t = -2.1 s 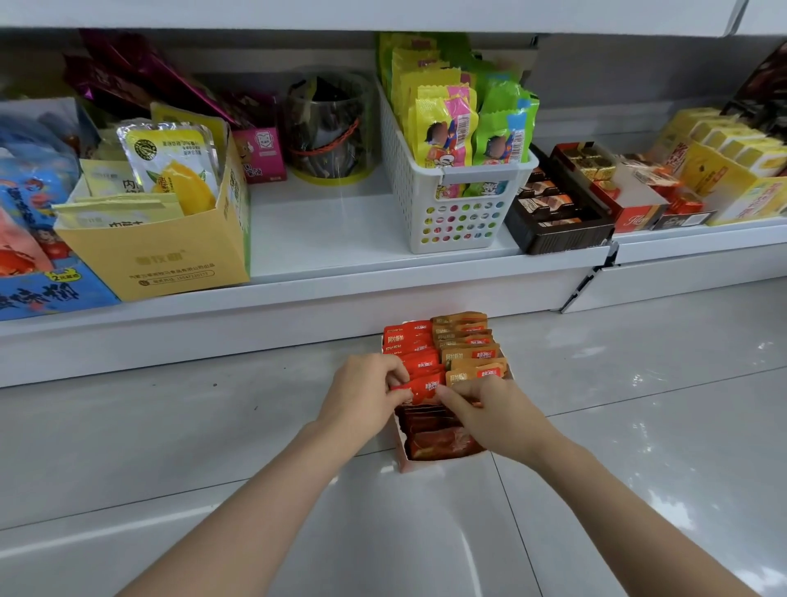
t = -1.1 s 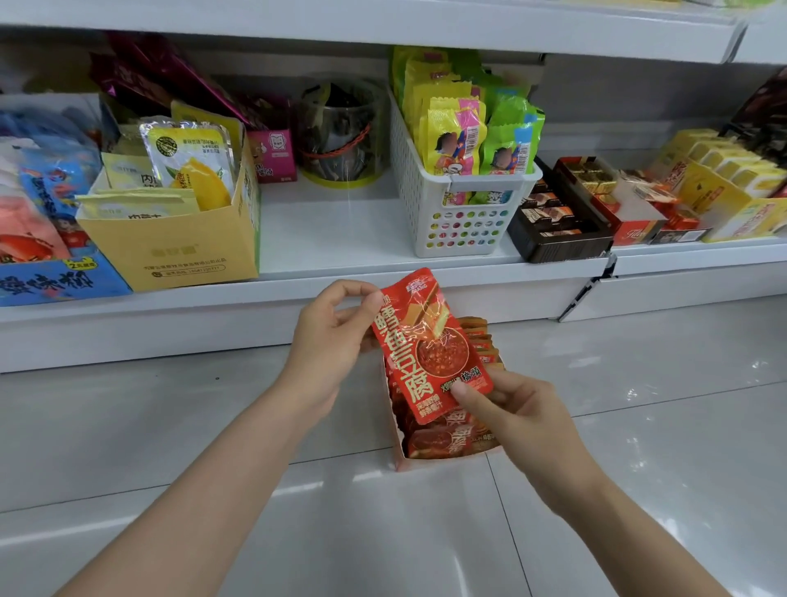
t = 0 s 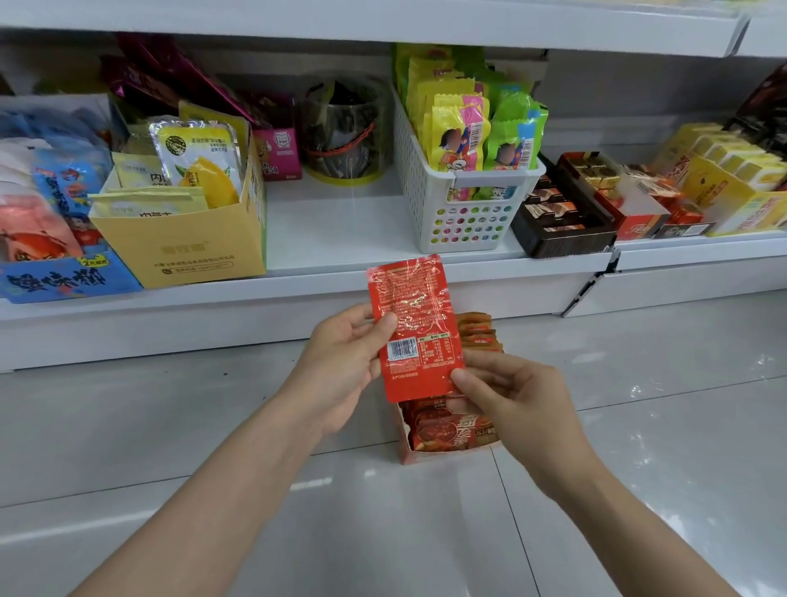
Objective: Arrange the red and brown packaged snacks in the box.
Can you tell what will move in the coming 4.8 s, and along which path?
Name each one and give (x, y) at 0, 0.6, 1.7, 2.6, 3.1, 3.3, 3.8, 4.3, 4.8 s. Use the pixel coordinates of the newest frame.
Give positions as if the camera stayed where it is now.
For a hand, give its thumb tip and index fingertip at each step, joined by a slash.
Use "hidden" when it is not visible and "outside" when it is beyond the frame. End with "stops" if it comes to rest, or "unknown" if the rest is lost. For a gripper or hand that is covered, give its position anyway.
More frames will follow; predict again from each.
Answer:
red snack packet: (416, 329) (437, 322) (512, 327) (422, 379) (422, 398) (427, 398) (427, 398) hidden hidden
red snack packet: hidden hidden hidden hidden (422, 372) (419, 388) (427, 363) (411, 320) (429, 318)
left hand: (395, 315)/(405, 306) (455, 317)/(460, 306) (423, 356)/(429, 347) (412, 407)/(422, 415) (398, 381)/(404, 376) (412, 390)/(409, 375) (407, 357)/(403, 363) (371, 265)/(364, 277) (447, 321)/(446, 308)
right hand: (454, 372)/(449, 347) (448, 353)/(435, 333) (529, 315)/(530, 312) (445, 366)/(438, 373) (433, 390)/(425, 396) (440, 408)/(419, 412) (456, 386)/(439, 392) (468, 328)/(456, 328) (443, 345)/(428, 322)

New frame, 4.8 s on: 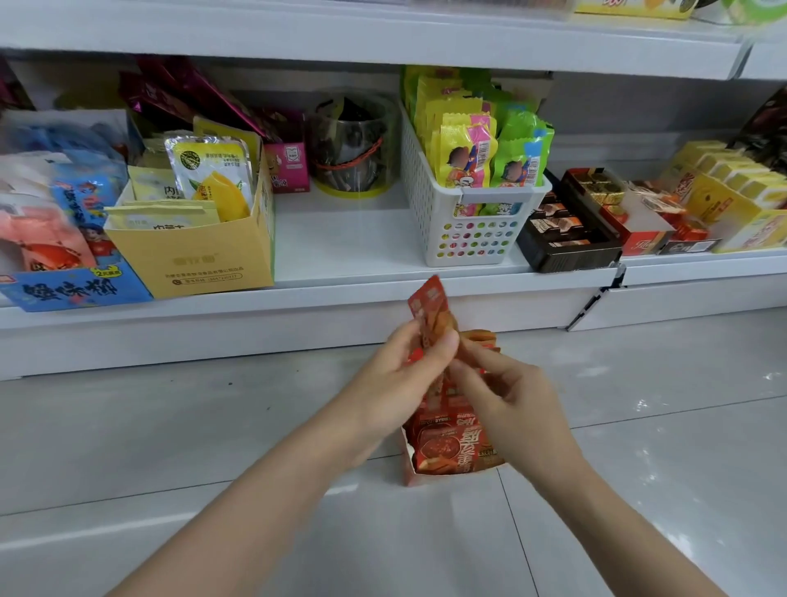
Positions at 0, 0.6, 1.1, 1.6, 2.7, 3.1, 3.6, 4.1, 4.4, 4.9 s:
red snack packet: (435, 332) (423, 342) (410, 343) (435, 321) (433, 415) (425, 407) (428, 427) (428, 427) hidden hidden
red snack packet: hidden hidden hidden hidden hidden (419, 385) (422, 406) (428, 387) (428, 321) (437, 344)
left hand: (454, 337)/(453, 322) (412, 323)/(419, 314) (401, 320)/(423, 327) (410, 311)/(395, 299) (431, 442)/(440, 442) (403, 407)/(416, 411) (414, 392)/(408, 381) (408, 372)/(404, 377) (391, 277)/(386, 279) (399, 273)/(394, 272)
right hand: (450, 359)/(434, 336) (452, 353)/(454, 326) (489, 320)/(489, 303) (465, 346)/(487, 307) (439, 404)/(433, 402) (437, 400)/(439, 415) (443, 422)/(433, 438) (443, 418)/(432, 417) (458, 377)/(464, 351) (464, 362)/(438, 345)

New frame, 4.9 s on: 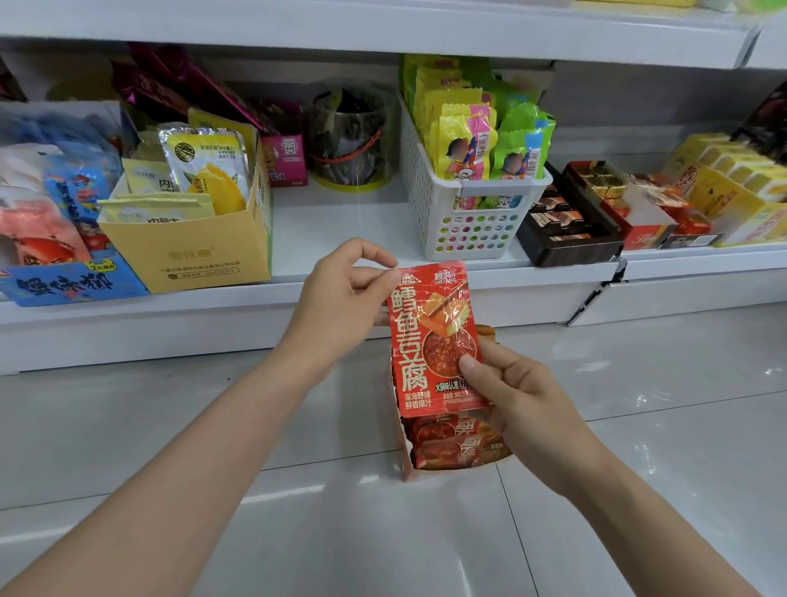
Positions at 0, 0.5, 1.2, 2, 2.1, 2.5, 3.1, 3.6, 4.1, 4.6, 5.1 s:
red snack packet: (435, 338) (423, 324) (461, 280) (490, 267) (482, 256) (476, 290) (493, 344) (427, 395) (420, 398) (433, 398) (433, 398)
red snack packet: hidden hidden hidden hidden hidden hidden hidden hidden (422, 374) (419, 396) (422, 324)
left hand: (397, 267)/(392, 266) (408, 306)/(433, 304) (447, 278)/(451, 257) (471, 288)/(472, 277) (481, 314)/(472, 291) (445, 267)/(453, 273) (439, 405)/(441, 402) (423, 426)/(426, 427) (401, 377)/(409, 385) (414, 383)/(405, 381) (391, 272)/(386, 281)
right hand: (462, 357)/(436, 340) (456, 338)/(457, 325) (479, 296)/(471, 275) (531, 234)/(528, 225) (533, 246)/(527, 237) (495, 286)/(498, 247) (499, 328)/(501, 325) (430, 390)/(419, 384) (431, 400)/(443, 425) (448, 398)/(427, 414) (448, 394)/(430, 398)

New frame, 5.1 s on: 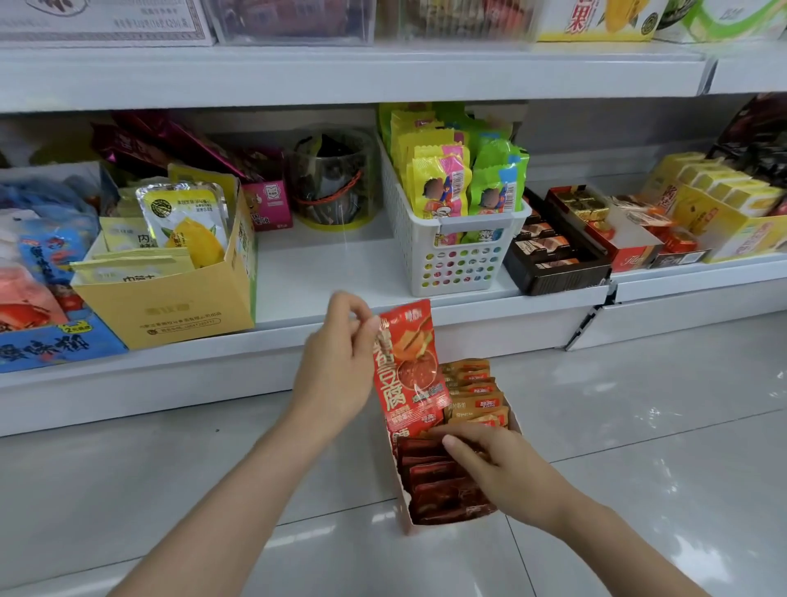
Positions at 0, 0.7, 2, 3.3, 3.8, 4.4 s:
red snack packet: (409, 367) (435, 369) (420, 358) (493, 379) (425, 445) (419, 465)
left hand: (375, 314)/(369, 325) (387, 271)/(377, 283) (428, 321)/(439, 307) (420, 420)/(431, 410) (407, 467)/(423, 468) (397, 415)/(399, 412)
right hand: (444, 437)/(425, 442) (464, 372)/(432, 359) (434, 361)/(417, 343) (517, 360)/(521, 361) (435, 440)/(425, 433) (426, 435)/(452, 469)

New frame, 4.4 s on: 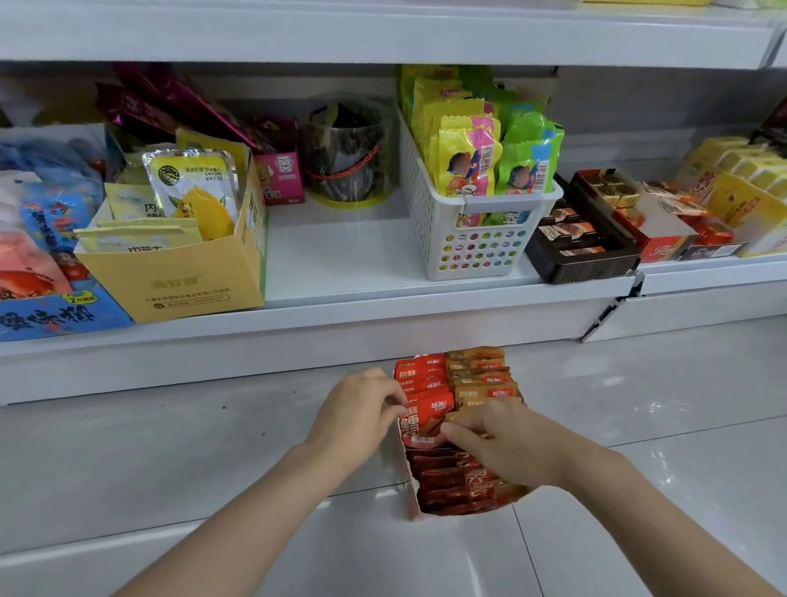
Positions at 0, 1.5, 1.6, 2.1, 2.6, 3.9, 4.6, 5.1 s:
red snack packet: (425, 416) (433, 342) (411, 336) (428, 359) (408, 352) (494, 360) (434, 418) (423, 431)
red snack packet: hidden hidden hidden hidden hidden hidden (424, 386) (424, 405)
left hand: (407, 401)/(409, 398) (430, 337)/(442, 334) (414, 328)/(436, 334) (406, 328)/(428, 329) (399, 332)/(429, 328) (417, 396)/(437, 418) (396, 391)/(409, 405) (412, 400)/(408, 392)
right hand: (438, 423)/(463, 459) (455, 366)/(435, 338) (407, 401)/(398, 361) (465, 358)/(454, 349) (462, 341)/(434, 344) (511, 342)/(513, 342) (441, 408)/(444, 416) (435, 409)/(425, 432)

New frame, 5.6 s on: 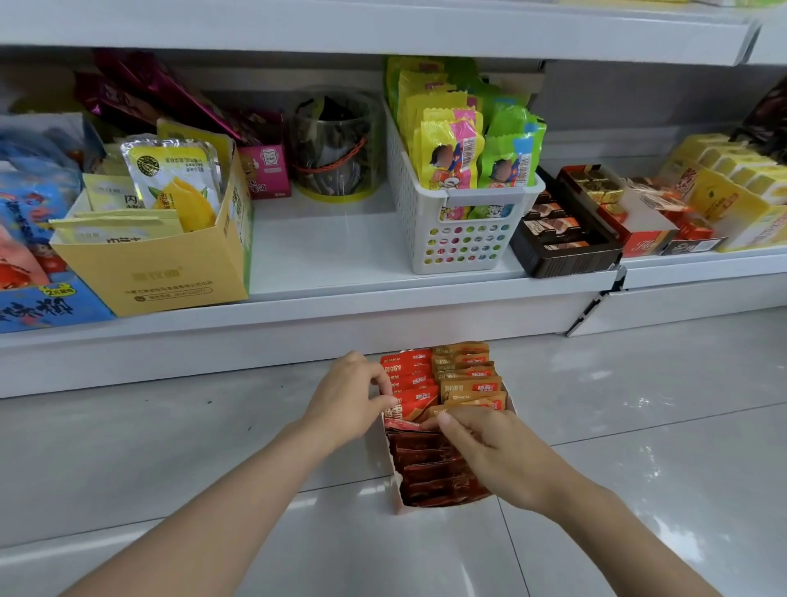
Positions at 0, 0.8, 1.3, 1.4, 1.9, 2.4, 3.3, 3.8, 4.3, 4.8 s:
red snack packet: (412, 401) (404, 378) (415, 318) (429, 339) (454, 334) (417, 352) (436, 377) (439, 380) (501, 358) (413, 387)
left hand: (400, 395)/(391, 392) (388, 348)/(386, 343) (380, 248)/(385, 250) (395, 254)/(398, 255) (418, 298)/(401, 271) (389, 334)/(413, 325) (408, 362)/(438, 368) (435, 347)/(423, 336) (415, 386)/(417, 360) (402, 441)/(415, 436)
right hand: (441, 412)/(425, 435) (408, 413)/(406, 424) (470, 340)/(454, 322) (456, 348)/(430, 337) (468, 345)/(451, 328) (455, 345)/(445, 325) (471, 332)/(482, 258) (446, 372)/(448, 360) (515, 346)/(511, 340) (430, 379)/(422, 368)

